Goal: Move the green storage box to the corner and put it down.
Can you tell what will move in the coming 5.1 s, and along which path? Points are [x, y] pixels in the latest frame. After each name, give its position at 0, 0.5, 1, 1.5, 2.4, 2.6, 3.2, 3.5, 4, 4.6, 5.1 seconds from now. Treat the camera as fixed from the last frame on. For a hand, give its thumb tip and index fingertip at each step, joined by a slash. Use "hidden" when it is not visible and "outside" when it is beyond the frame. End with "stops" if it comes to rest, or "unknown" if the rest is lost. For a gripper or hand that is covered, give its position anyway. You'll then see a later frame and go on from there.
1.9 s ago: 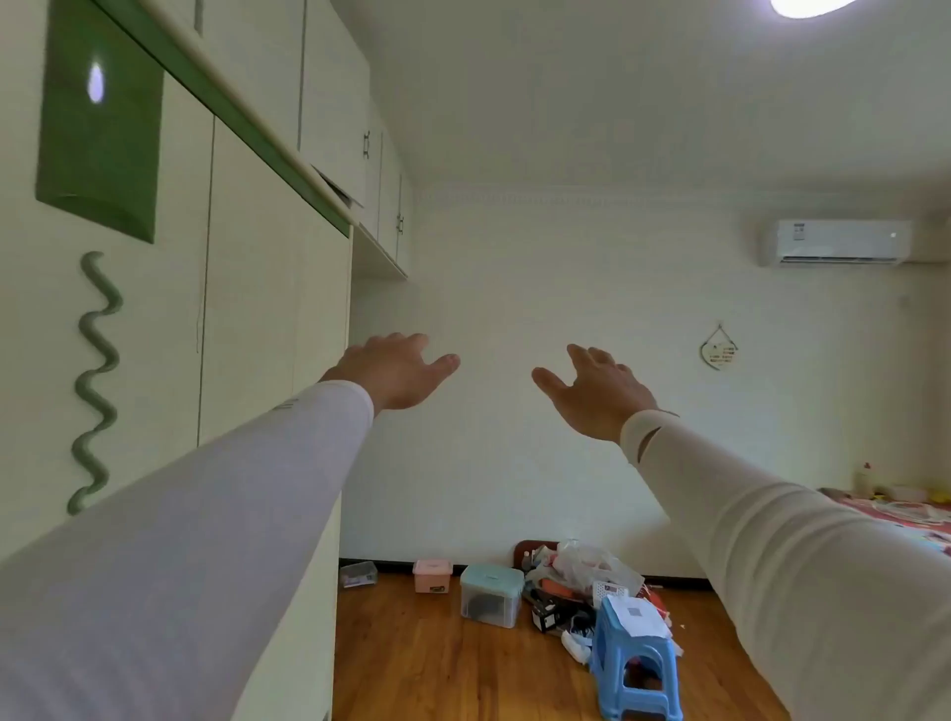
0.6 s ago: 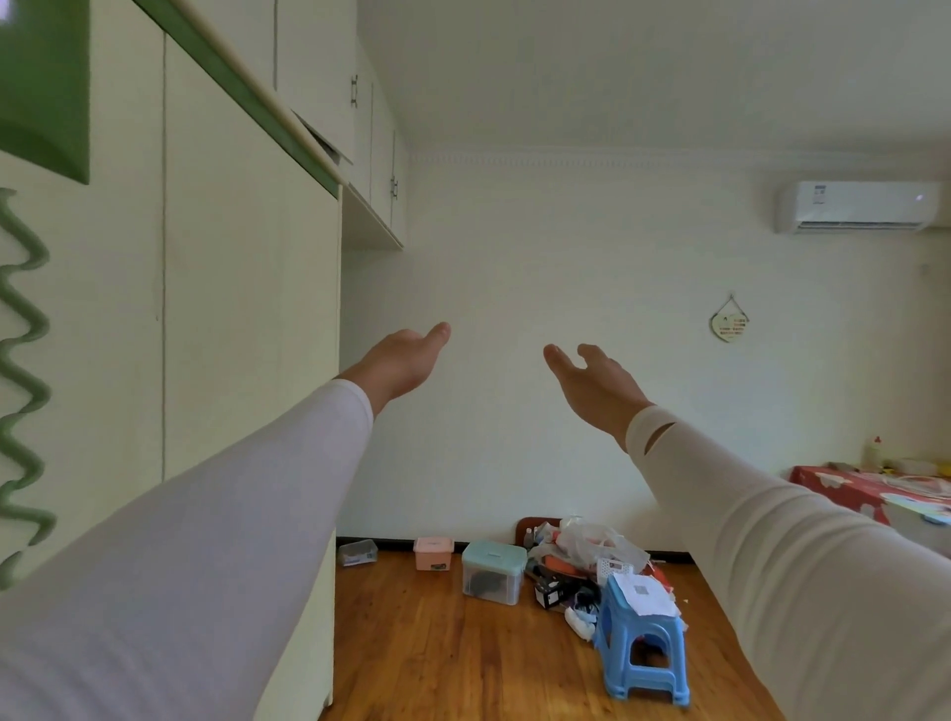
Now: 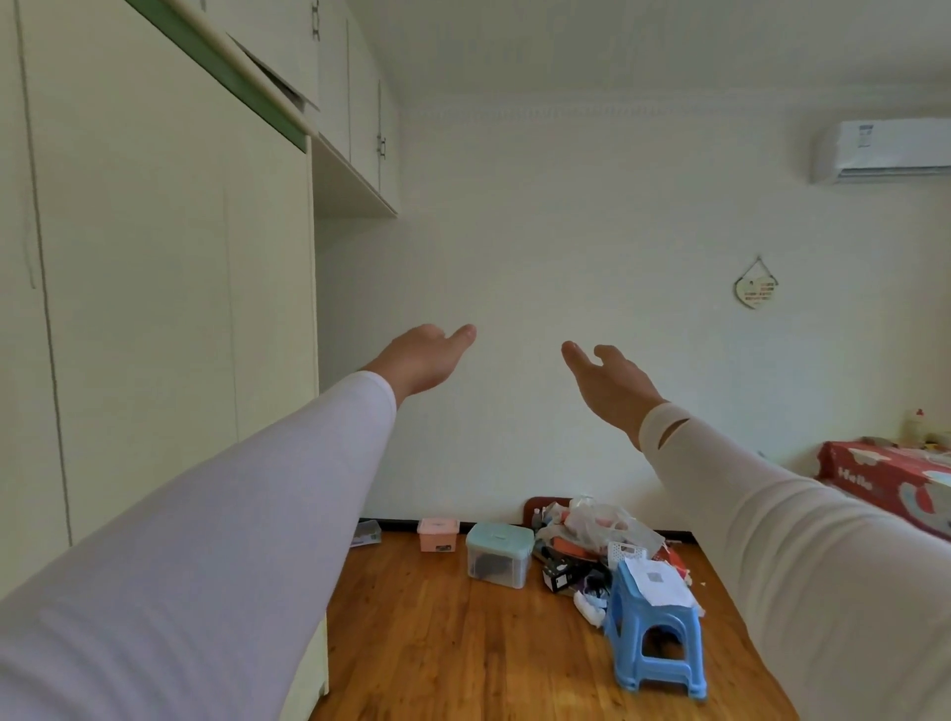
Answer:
left hand: [470, 326]/[445, 356] [427, 326]/[409, 330] [429, 333]/[414, 341] [465, 328]/[453, 330] [470, 338]/[467, 342] [466, 338]/[466, 343] [482, 339]/[482, 344] [490, 344]/[490, 349] [488, 345]/[488, 350] [480, 356]/[480, 358] [487, 374]/[487, 378]
right hand: [568, 339]/[595, 346] [495, 326]/[521, 330] [482, 337]/[504, 340] [511, 331]/[526, 333] [499, 337]/[510, 337] [496, 339]/[506, 340] [507, 341]/[515, 342] [511, 345]/[518, 347] [507, 346]/[514, 349] [497, 354]/[505, 357] [504, 372]/[512, 374]

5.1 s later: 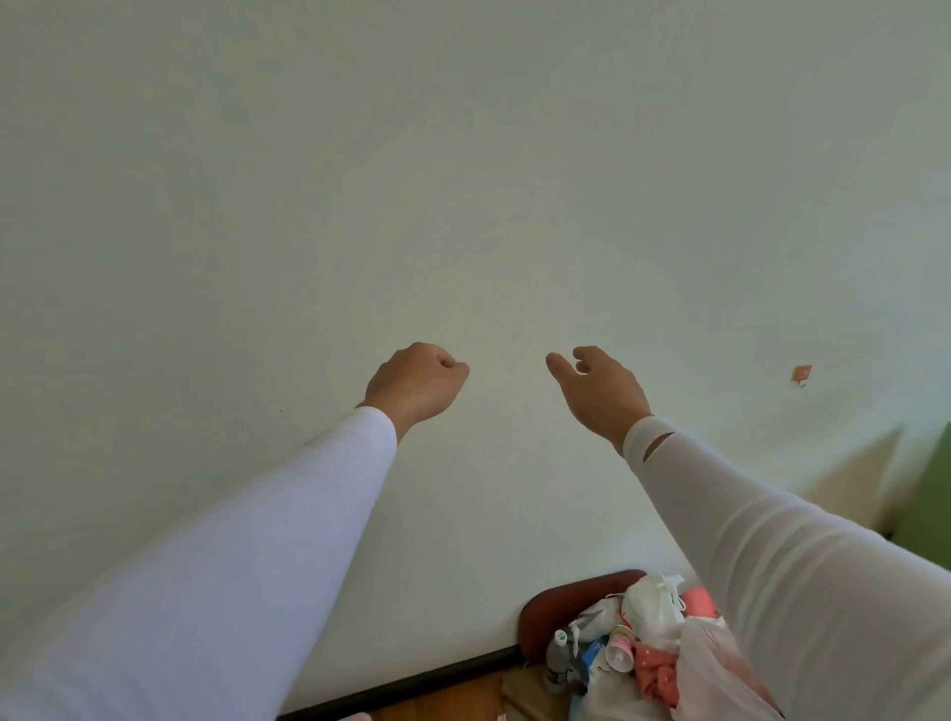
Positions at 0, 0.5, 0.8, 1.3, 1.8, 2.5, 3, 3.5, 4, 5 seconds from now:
left hand: [458, 367]/[455, 386] [473, 471]/[475, 472] [477, 536]/[476, 532] [478, 630]/[476, 619] [478, 677]/[474, 659] outside/[462, 718] outside outside outside outside
right hand: [554, 351]/[573, 349] [551, 464]/[572, 449] [540, 535]/[560, 514] [546, 626]/[567, 601] [561, 685]/[584, 663] outside outside outside outside outside

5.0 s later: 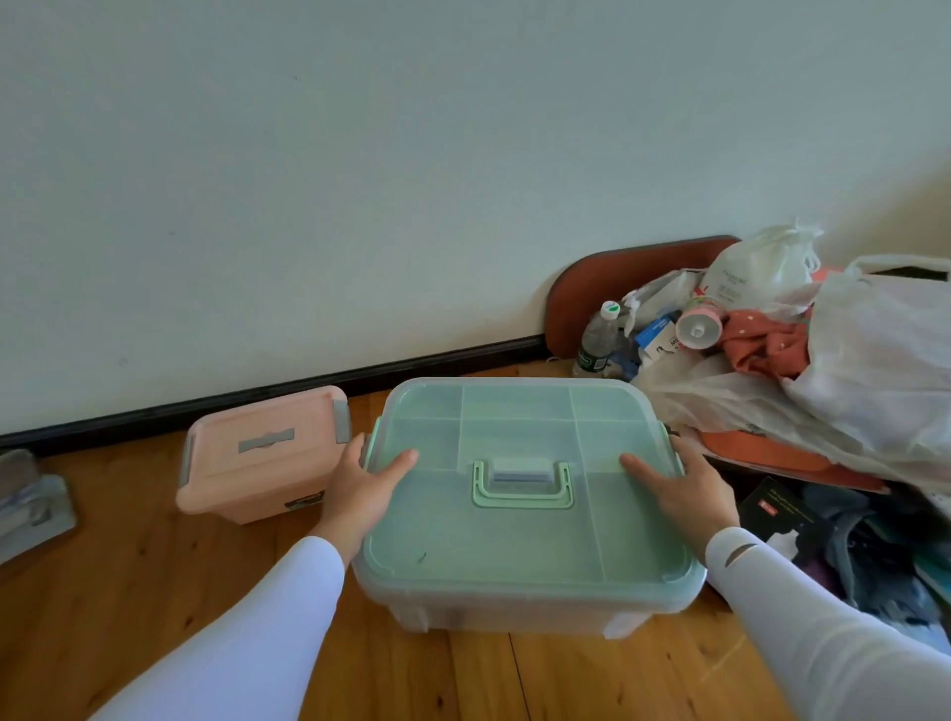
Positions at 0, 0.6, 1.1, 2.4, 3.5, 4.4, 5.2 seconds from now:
green-lidded storage box: [525, 495] [489, 369] hidden hidden hidden hidden hidden
left hand: [417, 447]/[372, 432] [319, 355]/[248, 354] outside unknown
right hand: [623, 448]/[666, 434] [635, 322]/[681, 312] outside/[758, 39] unknown

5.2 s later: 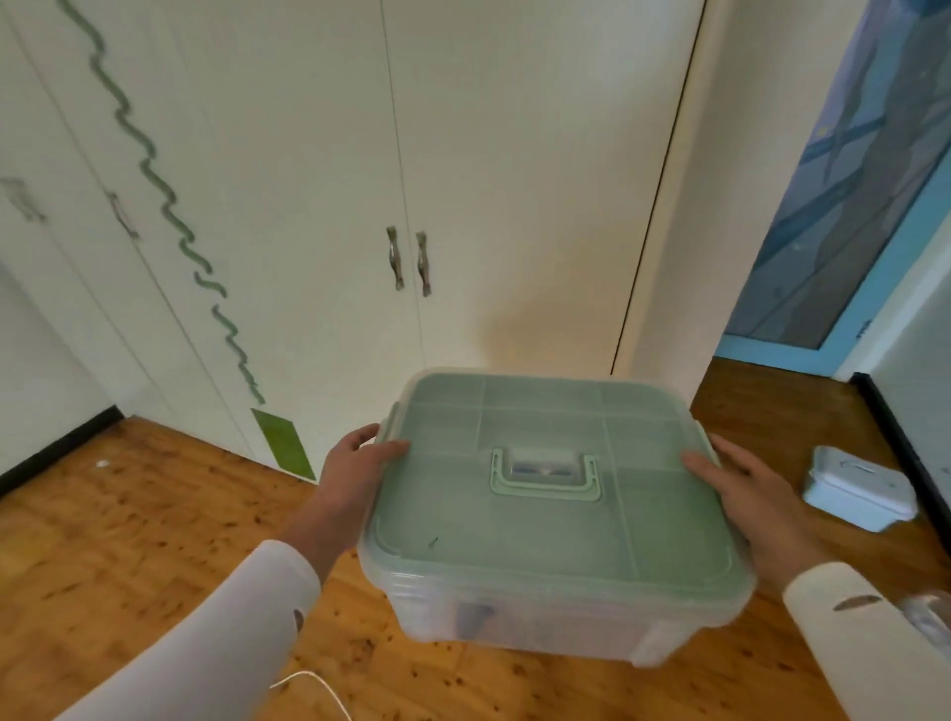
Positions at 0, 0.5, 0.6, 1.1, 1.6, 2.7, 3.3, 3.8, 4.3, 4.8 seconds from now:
green-lidded storage box: [548, 502] [454, 490] [440, 492] [363, 514] [261, 492] [25, 435] outside outside outside outside
left hand: [408, 443]/[388, 426] [293, 478]/[269, 465] [275, 489]/[250, 476] [170, 565]/[135, 556] [52, 565]/[23, 556] outside outside outside outside outside
right hand: [683, 447]/[701, 427] [556, 404]/[568, 380] [541, 401]/[549, 376] [452, 404]/[453, 381] [346, 379]/[350, 359] [110, 343]/[119, 329] [29, 300]/[30, 289] outside outside outside

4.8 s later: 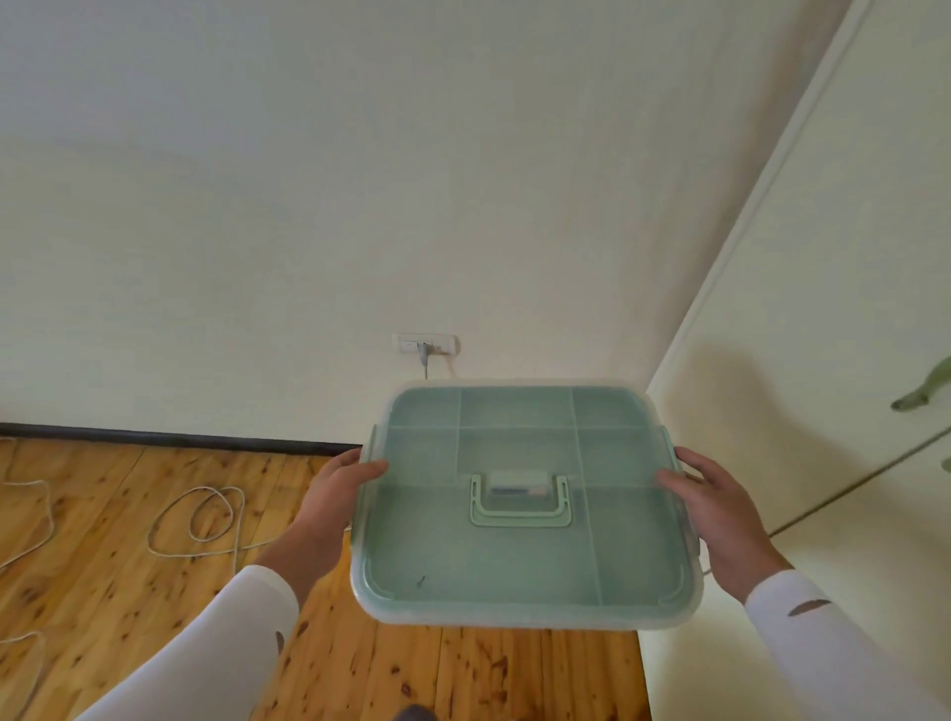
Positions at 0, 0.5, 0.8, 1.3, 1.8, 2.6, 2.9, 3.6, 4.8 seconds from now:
green-lidded storage box: [522, 502] [525, 440] [522, 436] [530, 456] [526, 480] stops
left hand: [387, 466]/[382, 452] [424, 409]/[413, 397] [433, 410]/[423, 397] [458, 434]/[446, 423] [466, 463]/[459, 455] [477, 475]/[469, 468] [476, 478]/[468, 472] [481, 475]/[476, 469] [492, 467]/[495, 462]
right hand: [656, 471]/[667, 442] [628, 417]/[648, 402] [613, 413]/[631, 403] [600, 442]/[615, 432] [583, 468]/[583, 463] [579, 477]/[578, 471] [578, 476]/[577, 471] [576, 480]/[578, 476] [546, 476]/[555, 474]

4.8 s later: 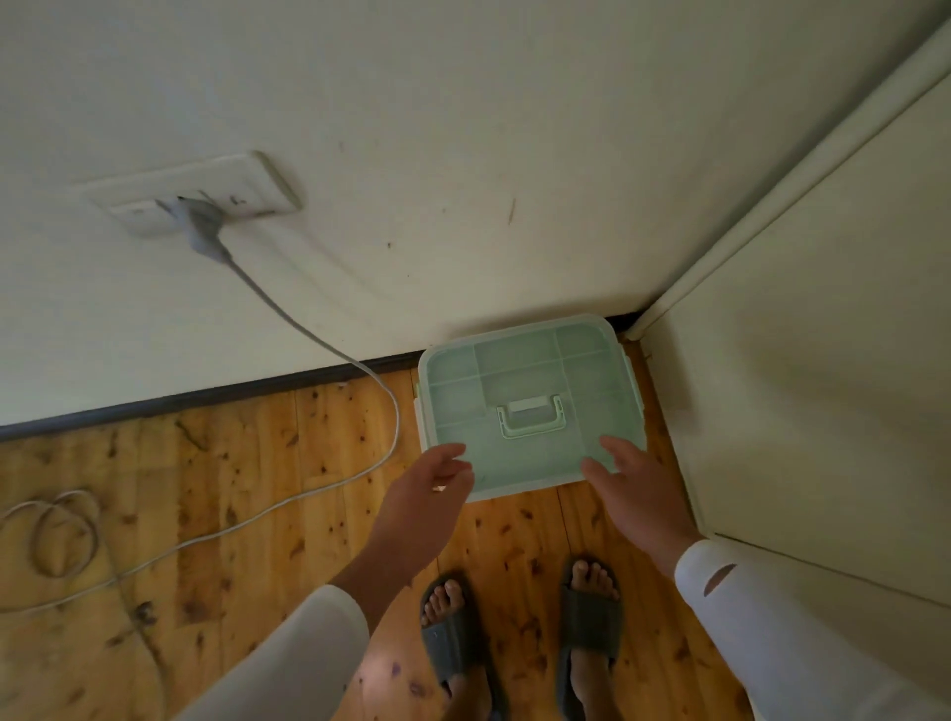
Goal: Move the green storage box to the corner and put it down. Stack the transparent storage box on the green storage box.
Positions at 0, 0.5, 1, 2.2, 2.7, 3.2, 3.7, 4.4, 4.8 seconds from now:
left hand: [463, 465]/[465, 441] [465, 516]/[473, 485] outside unknown
right hand: [584, 452]/[597, 428] [616, 539]/[631, 480] outside unknown

